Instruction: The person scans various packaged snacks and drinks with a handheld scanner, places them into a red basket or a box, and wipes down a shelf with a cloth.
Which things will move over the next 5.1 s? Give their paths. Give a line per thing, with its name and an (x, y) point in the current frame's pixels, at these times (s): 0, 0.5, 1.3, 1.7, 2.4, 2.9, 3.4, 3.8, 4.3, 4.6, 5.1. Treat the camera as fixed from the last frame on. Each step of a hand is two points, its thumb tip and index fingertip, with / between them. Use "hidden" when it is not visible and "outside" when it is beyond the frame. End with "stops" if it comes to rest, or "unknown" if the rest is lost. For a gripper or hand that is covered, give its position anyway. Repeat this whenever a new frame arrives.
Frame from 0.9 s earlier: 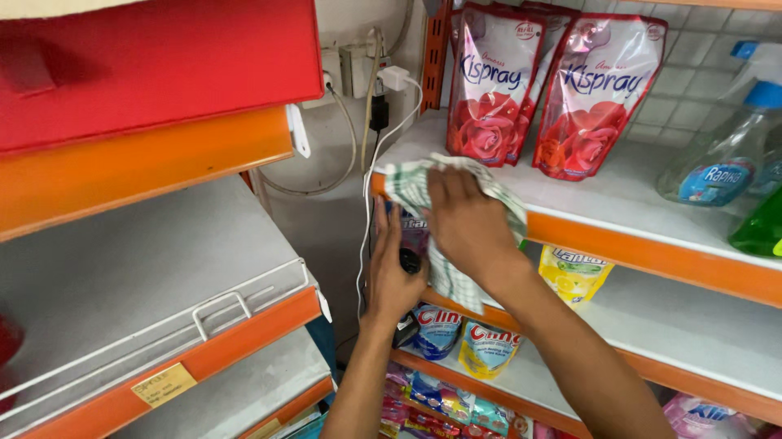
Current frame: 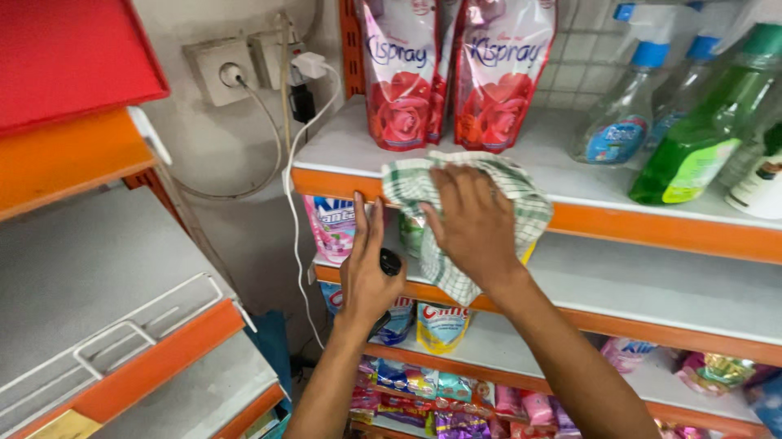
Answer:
green and white checked cloth: (470, 213) (474, 217) (373, 215) (410, 255) outside outside (299, 422) (208, 423) (202, 401) (262, 411) outside
black handheld scanner: (389, 265) (416, 273) (378, 317) (380, 318) outside outside outside outside outside outside outside
left hand: (395, 263)/(376, 202) (425, 270)/(409, 213) (389, 316)/(369, 270) (388, 318)/(374, 270) outside/(416, 420) outside outside outside outside outside outside
right hand: (424, 209)/(438, 172) (443, 215)/(425, 176) (342, 215)/(300, 187) (393, 260)/(369, 235) (428, 418)/(421, 405) outside (298, 434)/(317, 399) outside/(138, 417) outside/(160, 404) (227, 383)/(241, 362) outside

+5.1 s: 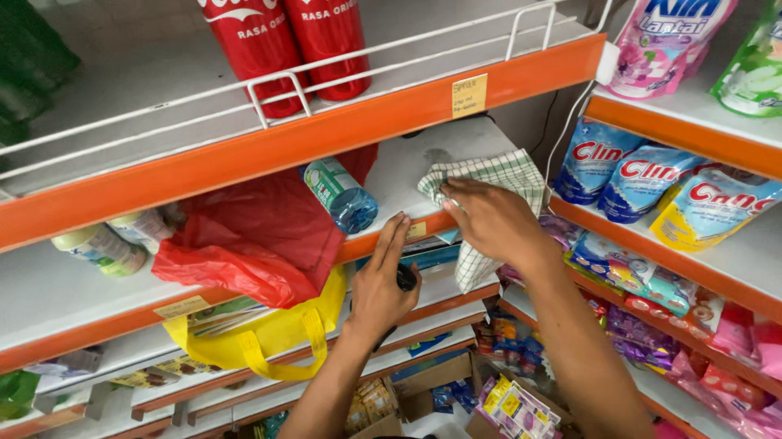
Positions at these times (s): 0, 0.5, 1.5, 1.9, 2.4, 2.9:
green and white checked cloth: (489, 201) (458, 194) (536, 256) (439, 277) (446, 312) (503, 383)
black handheld scanner: (404, 279) (379, 294) (390, 334) (392, 335) (394, 335) (466, 376)
left hand: (414, 268)/(406, 217) (391, 281)/(373, 229) (398, 320)/(388, 281) (393, 327)/(381, 292) (396, 329)/(382, 285) (487, 384)/(484, 345)
right hand: (446, 202)/(444, 186) (419, 213)/(414, 198) (540, 276)/(535, 281) (428, 299)/(426, 292) (463, 316)/(460, 319) (519, 330)/(503, 337)

